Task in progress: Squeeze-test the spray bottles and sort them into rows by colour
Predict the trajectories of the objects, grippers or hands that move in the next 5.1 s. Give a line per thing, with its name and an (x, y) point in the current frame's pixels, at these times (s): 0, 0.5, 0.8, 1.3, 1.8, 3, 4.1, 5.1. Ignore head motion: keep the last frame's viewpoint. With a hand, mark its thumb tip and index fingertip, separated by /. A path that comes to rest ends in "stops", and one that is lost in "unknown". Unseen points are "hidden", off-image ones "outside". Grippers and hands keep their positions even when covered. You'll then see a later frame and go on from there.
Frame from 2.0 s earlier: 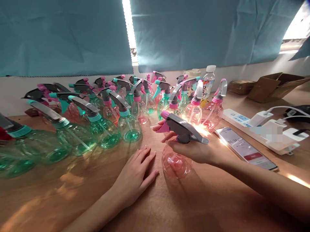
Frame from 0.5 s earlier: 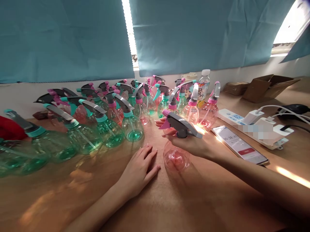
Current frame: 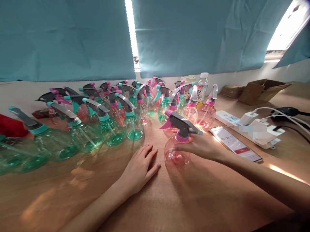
pink spray bottle with grey trigger head: (178, 146) (174, 140) (158, 129) (153, 121) (152, 120) stops
deeper pink spray bottle with grey trigger head: (172, 111) (172, 111) (172, 111) (172, 111) (172, 111) (171, 115) (195, 148) (184, 139)
left hand: (159, 164)/(158, 150) (157, 165)/(156, 153) (155, 166)/(155, 153) (155, 166)/(154, 153) (155, 166)/(155, 154) (158, 167)/(161, 158) (198, 168)/(185, 142) (169, 169)/(167, 150)
right hand: (172, 146)/(168, 125) (176, 150)/(175, 129) (157, 133)/(160, 119) (149, 124)/(153, 116) (148, 122)/(153, 112) (164, 113)/(173, 106) (190, 142)/(184, 119) (173, 130)/(169, 124)

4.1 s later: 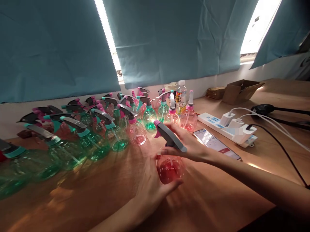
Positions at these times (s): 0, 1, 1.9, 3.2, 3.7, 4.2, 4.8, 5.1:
deeper pink spray bottle with grey trigger head: (170, 157) (159, 151) (157, 150) (157, 151) (157, 151) (158, 151) stops
left hand: (177, 177)/(164, 151) (152, 180)/(150, 160) (151, 180)/(149, 161) (150, 181)/(149, 164) stops
right hand: (160, 154)/(157, 130) (147, 142)/(145, 136) (146, 142)/(143, 136) (146, 144)/(142, 136) (146, 144)/(142, 137) (149, 142)/(145, 137) (150, 144)/(146, 139) (151, 144)/(145, 137)

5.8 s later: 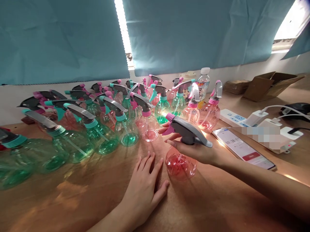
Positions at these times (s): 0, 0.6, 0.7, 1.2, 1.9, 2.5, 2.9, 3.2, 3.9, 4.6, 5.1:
right hand: (172, 144)/(162, 131) (174, 150)/(160, 129) (172, 148)/(160, 131) (175, 145)/(163, 130) (176, 146)/(163, 133) (176, 146)/(171, 139) (177, 145)/(167, 137) (176, 146)/(165, 134) (175, 145)/(162, 132) (175, 145)/(165, 136) (170, 144)/(170, 138)

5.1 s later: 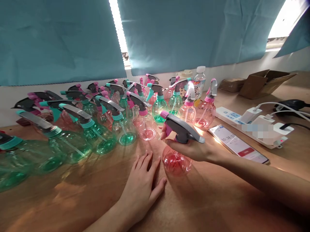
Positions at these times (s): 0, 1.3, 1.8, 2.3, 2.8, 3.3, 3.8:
right hand: (166, 142)/(166, 136) (169, 143)/(159, 134) unknown

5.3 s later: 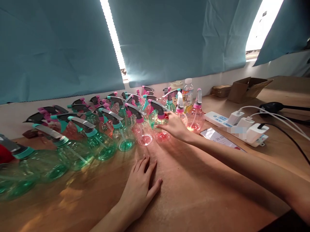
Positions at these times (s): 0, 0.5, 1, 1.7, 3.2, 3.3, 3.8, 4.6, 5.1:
pink spray bottle with grey trigger head: (180, 115) (180, 115) (180, 115) (179, 116) (172, 161) (169, 161) (167, 156) stops
left hand: (160, 179)/(158, 162) (160, 179)/(158, 162) (160, 178)/(157, 161) (153, 181)/(154, 168) (182, 184)/(169, 152) (169, 189)/(161, 158) (158, 185)/(153, 158) stops
right hand: (155, 126)/(160, 115) (155, 124)/(159, 114) (179, 126)/(179, 119) (174, 115)/(180, 113) (156, 152)/(153, 143) (155, 151)/(152, 143) (156, 147)/(153, 143) (153, 146)/(151, 140) (158, 151)/(146, 137)

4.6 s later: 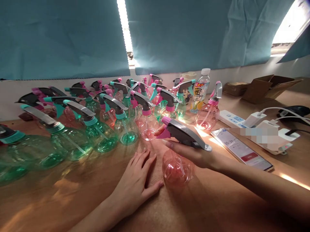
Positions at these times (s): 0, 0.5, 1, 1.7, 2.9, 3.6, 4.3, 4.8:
right hand: (164, 144)/(160, 136) (167, 149)/(154, 132) (169, 151)/(154, 132) (172, 150)/(155, 133) (172, 150)/(156, 134) (171, 150)/(153, 127) (170, 150)/(157, 132) (170, 149)/(156, 134)

